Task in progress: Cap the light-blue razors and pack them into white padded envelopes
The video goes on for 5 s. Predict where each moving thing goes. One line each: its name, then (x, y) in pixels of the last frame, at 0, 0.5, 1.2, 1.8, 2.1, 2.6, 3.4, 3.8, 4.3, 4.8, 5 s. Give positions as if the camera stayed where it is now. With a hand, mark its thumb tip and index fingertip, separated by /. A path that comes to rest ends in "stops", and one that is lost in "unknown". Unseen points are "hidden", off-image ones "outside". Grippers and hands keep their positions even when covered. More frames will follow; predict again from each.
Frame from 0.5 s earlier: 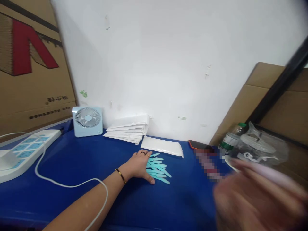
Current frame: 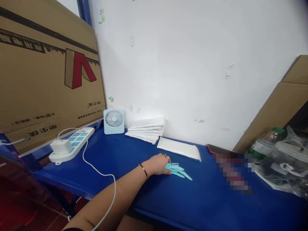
bunch of light-blue razors: (175, 170) (177, 167) (184, 153) (187, 165) (193, 176) (192, 173) (216, 168) (223, 167) (196, 156) (196, 157) (193, 156)
white padded envelope: (179, 148) (179, 148) (179, 148) (179, 148) (179, 148) (179, 148) (184, 145) (179, 169) (168, 155) (168, 153) (173, 157)
left hand: (172, 175)/(171, 163) (169, 173)/(170, 167) (186, 157)/(185, 149) (186, 173)/(184, 172) (187, 169)/(187, 170) (188, 167)/(186, 166) (182, 144)/(182, 143) (177, 183)/(181, 158) (163, 161)/(170, 152) (164, 160)/(171, 151) (168, 162)/(175, 155)

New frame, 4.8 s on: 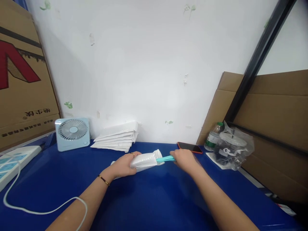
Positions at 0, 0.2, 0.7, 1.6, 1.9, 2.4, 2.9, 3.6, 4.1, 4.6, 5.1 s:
bunch of light-blue razors: (167, 158) (164, 158) (159, 164) hidden hidden hidden hidden hidden hidden hidden hidden
white padded envelope: (140, 162) (145, 165) (135, 170) (144, 191) (141, 189) (142, 188) (146, 193) (147, 185) (155, 145) (151, 146) (151, 146)
left hand: (135, 170)/(143, 159) (140, 172)/(147, 162) (145, 171)/(147, 167) (138, 203)/(154, 182) outside outside outside (148, 207)/(144, 198) (142, 207)/(151, 201) unknown
right hand: (175, 158)/(175, 158) (169, 155)/(168, 157) (162, 171)/(155, 160) (180, 226)/(176, 218) (166, 229)/(158, 223) (158, 214)/(152, 204) outside (154, 222)/(149, 214) (167, 145)/(169, 148) (137, 134)/(134, 126) (130, 120)/(130, 120)

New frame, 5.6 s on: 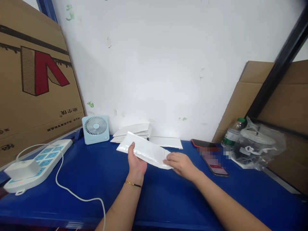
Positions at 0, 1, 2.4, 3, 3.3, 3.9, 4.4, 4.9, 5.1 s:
white padded envelope: (145, 151) (153, 149) (109, 161) stops
bunch of light-blue razors: hidden (185, 167) (176, 174) stops
left hand: (135, 143)/(138, 139) (146, 131)/(146, 129) (147, 166)/(146, 167) (162, 155)/(161, 157) (164, 160)/(162, 160) (160, 158)/(158, 158) (162, 160)/(158, 162) (148, 171)/(146, 171) (153, 160)/(152, 161)
right hand: (171, 166)/(163, 164) (170, 177)/(165, 155) (179, 162)/(175, 161) (178, 157)/(177, 158) (179, 167)/(179, 165) (181, 161)/(182, 159) (179, 163)/(180, 163) (180, 159)/(180, 159) (174, 160)/(172, 156)

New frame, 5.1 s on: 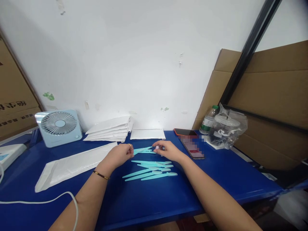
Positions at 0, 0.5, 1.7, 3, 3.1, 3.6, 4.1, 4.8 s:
left hand: (133, 155)/(133, 156) (144, 151)/(144, 151) (149, 159)/(147, 160) (144, 152)/(142, 154) (142, 152)/(141, 152) (147, 166)/(144, 166) (149, 161)/(145, 158) (144, 177)/(142, 173)
right hand: (155, 151)/(153, 148) (159, 151)/(159, 150) (162, 163)/(163, 161) (166, 154)/(165, 154) (167, 151)/(166, 151) (157, 167)/(157, 164) (165, 163)/(164, 159) (163, 154)/(163, 155)

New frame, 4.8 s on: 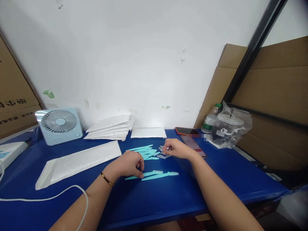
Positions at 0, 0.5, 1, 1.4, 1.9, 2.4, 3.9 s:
light-blue razor: (160, 175) (160, 175) (162, 174) (150, 154) (144, 143) (144, 144) hidden
left hand: (144, 176)/(142, 172) (142, 156)/(140, 158) (155, 174)/(153, 174) (145, 155)/(144, 158) (141, 143)/(140, 148) (142, 144)/(141, 148) unknown
right hand: (164, 153)/(164, 154) (163, 154)/(163, 155) (168, 151)/(167, 152) (165, 152)/(163, 152) (167, 136)/(168, 139) (165, 136)/(165, 137) (162, 142)/(161, 142)

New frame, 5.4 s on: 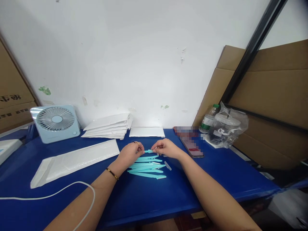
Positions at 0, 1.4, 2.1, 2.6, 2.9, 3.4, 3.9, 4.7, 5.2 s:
clear plastic razor cap: (168, 166) (168, 166) (168, 166) (168, 166) (167, 165) (161, 150) hidden hidden hidden
left hand: (144, 151)/(143, 152) (139, 156)/(139, 160) (138, 157)/(139, 160) (143, 157)/(144, 154) (142, 159)/(143, 161) (141, 158)/(139, 160) (143, 157)/(141, 155) (145, 157)/(142, 158) (143, 158)/(142, 155)
right hand: (154, 151)/(152, 150) (162, 155)/(160, 154) (161, 156)/(158, 156) (162, 155)/(159, 154) (171, 168)/(166, 165) (165, 156)/(163, 157) (162, 149)/(159, 150) (163, 155)/(159, 155) (164, 144)/(161, 145)

